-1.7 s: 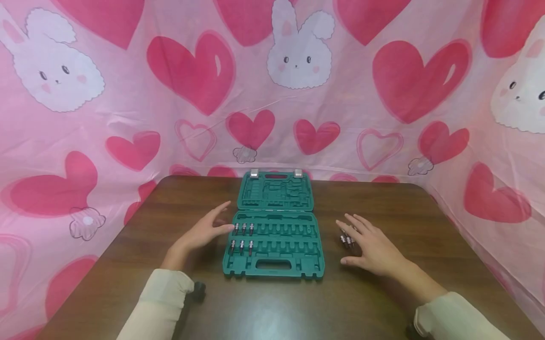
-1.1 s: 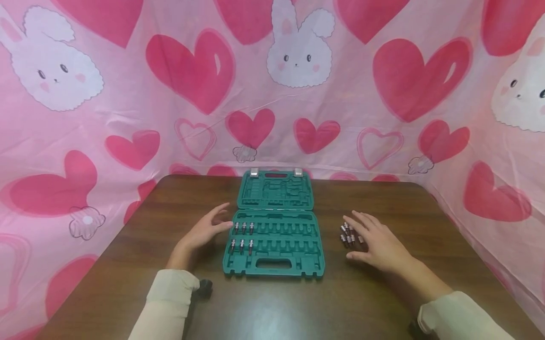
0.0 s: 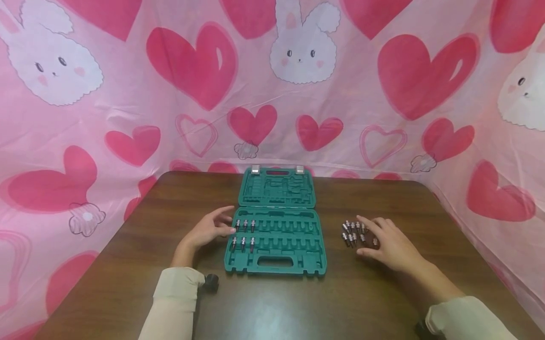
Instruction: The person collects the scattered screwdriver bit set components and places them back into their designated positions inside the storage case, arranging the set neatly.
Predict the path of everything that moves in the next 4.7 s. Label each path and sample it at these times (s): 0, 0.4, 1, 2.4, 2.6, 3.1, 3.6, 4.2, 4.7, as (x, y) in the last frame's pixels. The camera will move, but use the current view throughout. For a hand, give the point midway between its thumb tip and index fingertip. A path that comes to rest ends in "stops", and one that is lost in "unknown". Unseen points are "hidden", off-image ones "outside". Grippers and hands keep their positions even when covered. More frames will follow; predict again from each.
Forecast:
silver socket with black bit: hidden hidden hidden (382, 241) (382, 241) (383, 241) (386, 240) (380, 235) (367, 234)
right hand: (358, 236) (364, 238) (372, 240) (380, 243) (381, 244) (384, 245) (387, 245) (382, 239) (369, 237)

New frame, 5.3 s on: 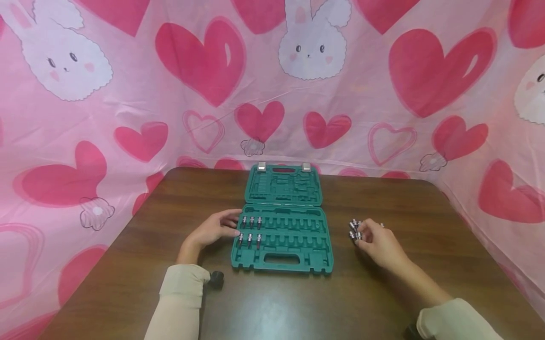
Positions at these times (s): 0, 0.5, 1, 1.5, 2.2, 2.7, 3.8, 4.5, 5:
silver socket with black bit: (359, 236) (346, 238) (333, 240) (323, 240) (309, 242) (299, 242) (285, 235) (273, 233) (268, 235)
right hand: (360, 240) (346, 242) (332, 243) (322, 244) (308, 246) (296, 246) (282, 237) (270, 235) (265, 238)

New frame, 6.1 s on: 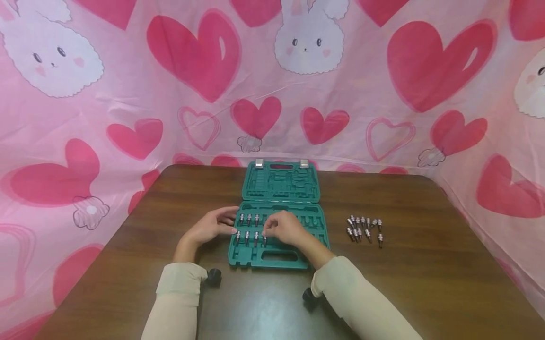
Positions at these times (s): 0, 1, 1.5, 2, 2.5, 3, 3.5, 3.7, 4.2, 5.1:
right hand: (263, 236) (262, 234) (269, 236) (281, 235) (294, 233) (309, 230) (325, 230) (334, 230) (352, 233) (369, 233)

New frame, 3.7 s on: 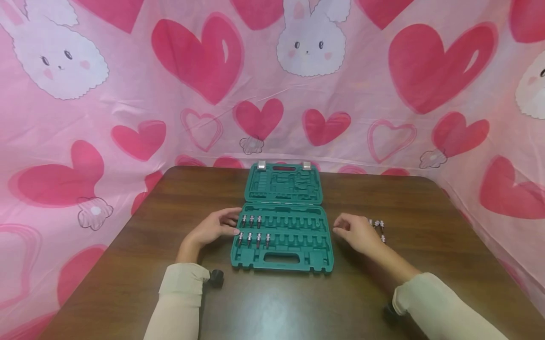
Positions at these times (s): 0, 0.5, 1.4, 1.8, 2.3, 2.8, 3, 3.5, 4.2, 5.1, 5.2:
silver socket with black bit: (370, 236) (370, 236) (370, 236) (370, 236) (370, 236) (368, 233) (369, 232) (363, 230) (351, 222) (322, 223) (319, 223)
right hand: (336, 231) (354, 234) (372, 235) (372, 236) (369, 235) (370, 237) (371, 236) (365, 231) (350, 226) (322, 226) (319, 226)

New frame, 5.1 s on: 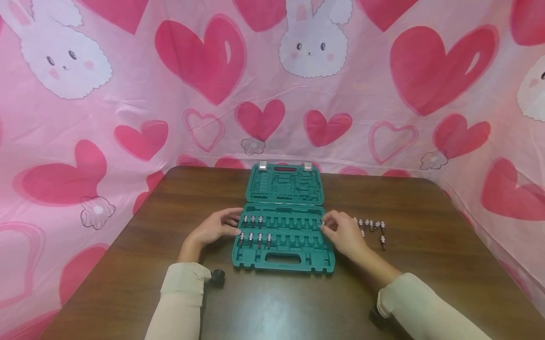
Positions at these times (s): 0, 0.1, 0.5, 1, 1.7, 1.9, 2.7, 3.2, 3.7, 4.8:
silver socket with black bit: (324, 224) (321, 223) (312, 224) (298, 226) (281, 229) (279, 231) (277, 240) stops
right hand: (323, 226) (321, 226) (310, 226) (297, 228) (279, 231) (277, 233) (275, 236) (276, 236) (276, 235) (294, 231)

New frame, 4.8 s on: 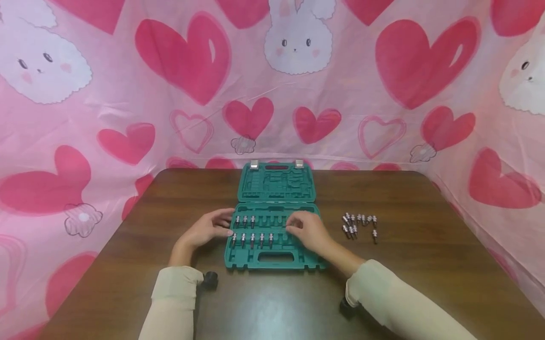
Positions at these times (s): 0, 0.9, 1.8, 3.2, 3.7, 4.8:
right hand: (286, 230) (317, 227) (347, 231) (369, 235) stops

